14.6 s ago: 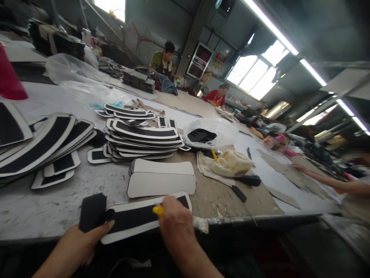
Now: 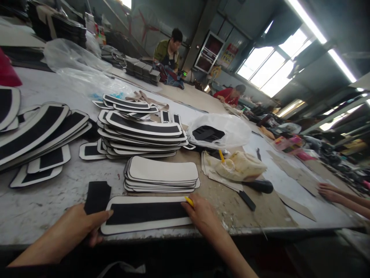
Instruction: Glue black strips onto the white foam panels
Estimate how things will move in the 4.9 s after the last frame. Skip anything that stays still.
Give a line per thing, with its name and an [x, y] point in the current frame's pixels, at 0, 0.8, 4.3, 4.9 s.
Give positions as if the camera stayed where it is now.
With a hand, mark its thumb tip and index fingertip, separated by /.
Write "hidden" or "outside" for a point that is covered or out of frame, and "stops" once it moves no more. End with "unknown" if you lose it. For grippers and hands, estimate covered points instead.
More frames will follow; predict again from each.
yellow-handled glue brush: [199, 210] [201, 211] [203, 176] [204, 190]
bunch of black strips: [98, 199] [100, 198] [111, 171] [87, 214]
white foam panel: [149, 214] [148, 214] outside outside
white foam panel: [163, 170] [163, 170] [157, 171] [150, 213]
black strip: [149, 212] [146, 214] outside outside
left hand: [115, 209]/[95, 242] [116, 211]/[96, 240] [129, 178]/[118, 190] [108, 218]/[79, 259]
right hand: [186, 203]/[187, 205] [190, 204]/[191, 205] [192, 171]/[191, 172] [202, 192]/[203, 200]

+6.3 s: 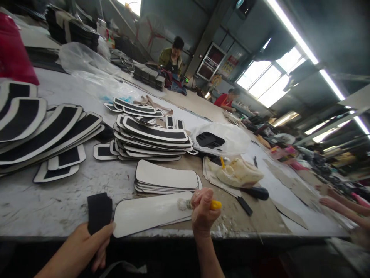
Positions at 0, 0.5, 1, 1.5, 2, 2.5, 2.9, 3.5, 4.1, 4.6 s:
yellow-handled glue brush: [200, 205] [215, 205] [168, 227] [120, 249] [139, 229] [152, 215] [159, 207] [150, 203] [205, 210] [205, 205]
bunch of black strips: [99, 214] [102, 212] [94, 220] [78, 235] [71, 239] [64, 241] [105, 205] [109, 199] stops
white foam panel: [155, 213] [156, 213] [159, 212] [163, 211] [163, 211] [163, 211] [163, 211] [163, 211] [157, 212] [155, 212]
black strip: hidden hidden hidden [97, 264] [95, 251] [137, 231] [158, 221] [159, 217] [156, 211] [154, 211]
right hand: [210, 191]/[199, 206] [218, 196]/[210, 207] [172, 212]/[155, 237] [87, 235]/[106, 237] unknown

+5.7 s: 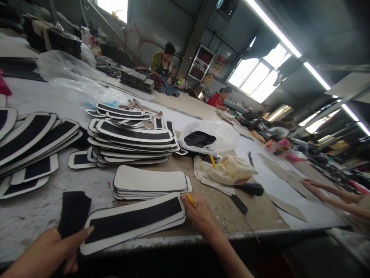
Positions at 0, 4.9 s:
yellow-handled glue brush: [197, 208] [184, 190]
white foam panel: [134, 222] [118, 209]
black strip: [134, 220] [114, 210]
right hand: [185, 194]/[184, 205] [160, 182]/[164, 187]

